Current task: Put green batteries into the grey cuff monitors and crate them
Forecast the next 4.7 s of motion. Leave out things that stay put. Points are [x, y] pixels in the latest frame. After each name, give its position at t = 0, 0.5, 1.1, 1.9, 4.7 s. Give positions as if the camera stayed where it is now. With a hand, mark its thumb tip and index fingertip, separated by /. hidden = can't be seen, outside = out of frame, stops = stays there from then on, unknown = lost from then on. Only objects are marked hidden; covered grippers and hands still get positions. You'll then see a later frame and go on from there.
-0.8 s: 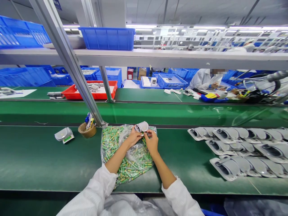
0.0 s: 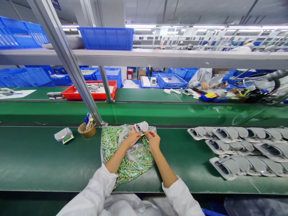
grey cuff monitor: [142, 127] [143, 128] [144, 128] [140, 127] outside
left hand: [143, 134]/[137, 124] [144, 133]/[138, 123] [145, 133]/[138, 124] [142, 130]/[137, 123] [147, 131]/[149, 133]
right hand: [147, 131]/[148, 132] [147, 131]/[149, 132] [146, 131]/[148, 133] [145, 131]/[147, 128] [139, 132]/[139, 130]

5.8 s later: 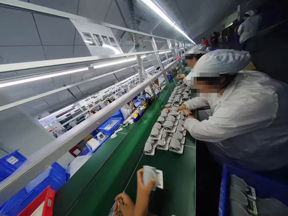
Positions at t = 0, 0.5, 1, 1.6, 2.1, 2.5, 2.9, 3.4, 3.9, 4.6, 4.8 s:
grey cuff monitor: [152, 177] outside outside outside outside outside outside outside outside stops
pair of green batteries: [121, 213] [124, 202] [126, 211] [127, 215] outside outside outside outside outside outside outside
left hand: [152, 178]/[145, 172] outside outside outside outside outside outside outside outside outside/[118, 213] outside/[117, 210]

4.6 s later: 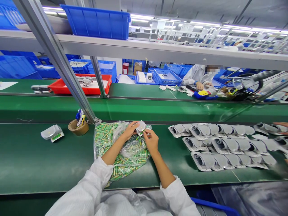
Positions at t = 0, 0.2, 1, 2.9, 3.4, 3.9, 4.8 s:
grey cuff monitor: [141, 127] [140, 127] [142, 129] outside hidden hidden hidden
left hand: [140, 124]/[140, 122] [139, 124]/[140, 121] [141, 125]/[137, 118] [161, 152]/[160, 147] [146, 147]/[143, 142] [134, 142]/[136, 139] [139, 141]/[142, 138]
right hand: [145, 132]/[144, 131] [141, 134]/[140, 132] [141, 134]/[144, 127] outside unknown

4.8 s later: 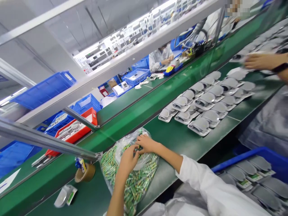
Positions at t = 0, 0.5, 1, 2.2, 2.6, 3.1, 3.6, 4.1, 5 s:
grey cuff monitor: [165, 115] [165, 115] [145, 117] [134, 136] stops
green battery: hidden hidden hidden [137, 137] [139, 135] [142, 134] [141, 135] [140, 139] [136, 140]
left hand: [138, 152]/[140, 147] [162, 115]/[155, 112] [146, 119]/[146, 119] [128, 135]/[130, 135] [129, 135]/[130, 135] [129, 135]/[130, 135] [131, 136]/[131, 134] [132, 136]/[133, 133] [129, 136]/[130, 132]

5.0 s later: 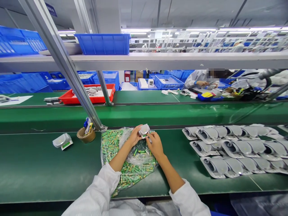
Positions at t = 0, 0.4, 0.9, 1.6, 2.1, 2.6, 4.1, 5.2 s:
grey cuff monitor: [144, 130] [142, 130] [143, 130] [146, 132] [148, 131] [149, 128] [255, 208] outside
left hand: [141, 127]/[142, 125] [138, 127]/[139, 125] [138, 127]/[140, 125] [141, 128]/[142, 127] [144, 136]/[145, 127] [146, 134]/[146, 125] [152, 133]/[152, 129] [153, 133]/[152, 132]
right hand: [146, 137]/[145, 136] [136, 154]/[133, 155] [145, 140]/[142, 137] [148, 137]/[147, 136] [146, 136]/[148, 136] [146, 134]/[151, 127] [252, 208]/outside outside

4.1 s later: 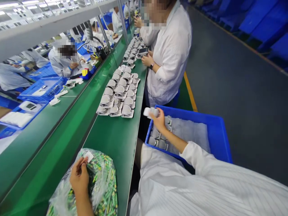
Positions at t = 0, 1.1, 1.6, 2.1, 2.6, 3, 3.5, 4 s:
grey cuff monitor: [151, 112] [170, 116] [170, 116] [172, 116] [170, 116] [170, 116] [168, 116] hidden
right hand: [151, 114]/[156, 109] [168, 114]/[170, 113] [164, 118]/[175, 114] [169, 116]/[176, 116] [164, 118]/[175, 115] stops

